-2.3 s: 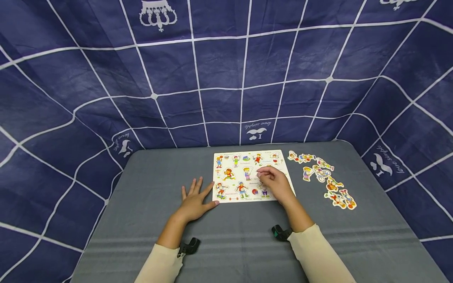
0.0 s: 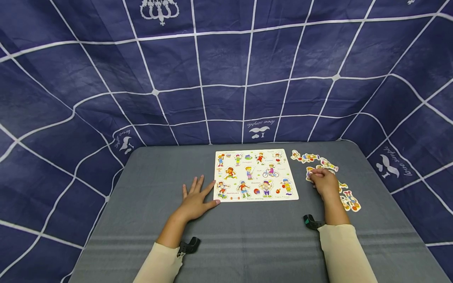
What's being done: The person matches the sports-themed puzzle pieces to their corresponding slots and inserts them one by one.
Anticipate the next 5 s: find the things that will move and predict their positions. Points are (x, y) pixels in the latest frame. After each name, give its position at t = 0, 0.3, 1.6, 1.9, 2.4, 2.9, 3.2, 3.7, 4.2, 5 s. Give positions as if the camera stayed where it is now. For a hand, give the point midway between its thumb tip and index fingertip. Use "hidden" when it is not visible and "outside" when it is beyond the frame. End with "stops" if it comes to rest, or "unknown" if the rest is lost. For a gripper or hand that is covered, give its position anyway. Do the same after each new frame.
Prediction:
blond child in purple puzzle piece: (311, 174) (311, 173) (301, 170) (295, 169) (283, 170) (271, 170) (263, 170) (255, 171) (249, 172) (249, 173)
right hand: (311, 174) (311, 174) (302, 170) (296, 169) (283, 170) (271, 170) (263, 171) (254, 172) (248, 172) (247, 174)

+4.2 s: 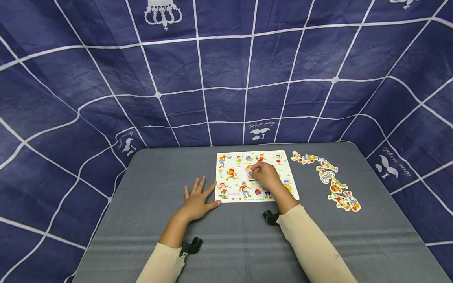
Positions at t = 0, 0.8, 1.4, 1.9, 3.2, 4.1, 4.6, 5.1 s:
right hand: (249, 173) (248, 174) (249, 175) (249, 175) (266, 170) (294, 174) (311, 178) (330, 188)

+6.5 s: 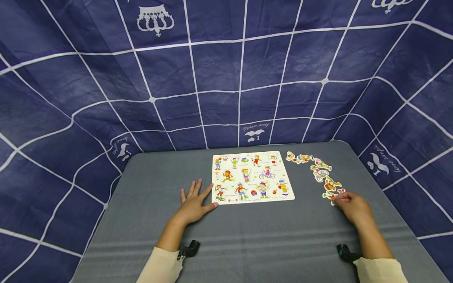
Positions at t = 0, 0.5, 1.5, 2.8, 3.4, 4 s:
red-shirted soccer player puzzle piece: (333, 197) (331, 196) (319, 187) (289, 171) (278, 166) (268, 163)
right hand: (338, 203) (335, 201) (322, 185) (289, 170) (277, 165) (267, 161)

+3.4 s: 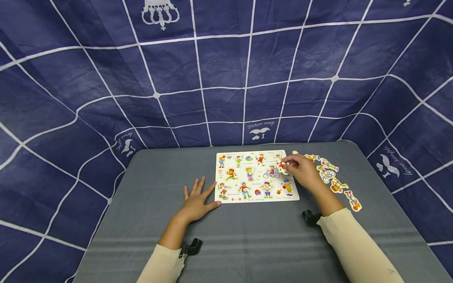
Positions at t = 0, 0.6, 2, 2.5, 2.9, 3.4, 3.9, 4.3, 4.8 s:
red-shirted soccer player puzzle piece: (283, 166) (273, 163) (261, 159) stops
right hand: (282, 165) (272, 161) (260, 158) (261, 159) (260, 159) (264, 153) (274, 148) (282, 152) (296, 157)

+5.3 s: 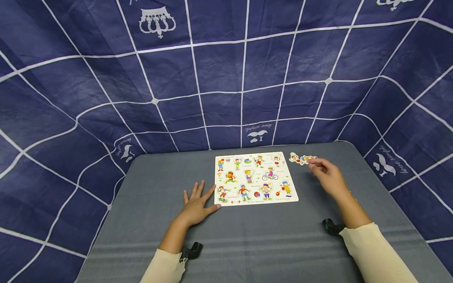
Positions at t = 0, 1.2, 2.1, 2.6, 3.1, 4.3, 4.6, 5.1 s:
orange running child puzzle piece: hidden (335, 186) (334, 184) (326, 178) (320, 176) (299, 174) (292, 174) (281, 176)
right hand: (310, 165) (336, 187) (336, 185) (330, 179) (323, 178) (300, 175) (294, 175) (283, 177)

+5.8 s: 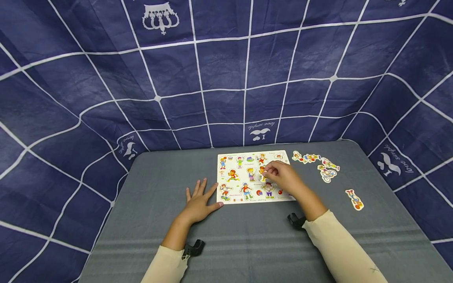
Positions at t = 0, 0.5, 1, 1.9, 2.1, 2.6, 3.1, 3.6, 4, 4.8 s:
orange running child puzzle piece: (263, 173) (248, 174) (236, 175) stops
right hand: (263, 175) (246, 176) (234, 175) (229, 176) (229, 176) (230, 177) (231, 175) (237, 170) (245, 167) (262, 165)

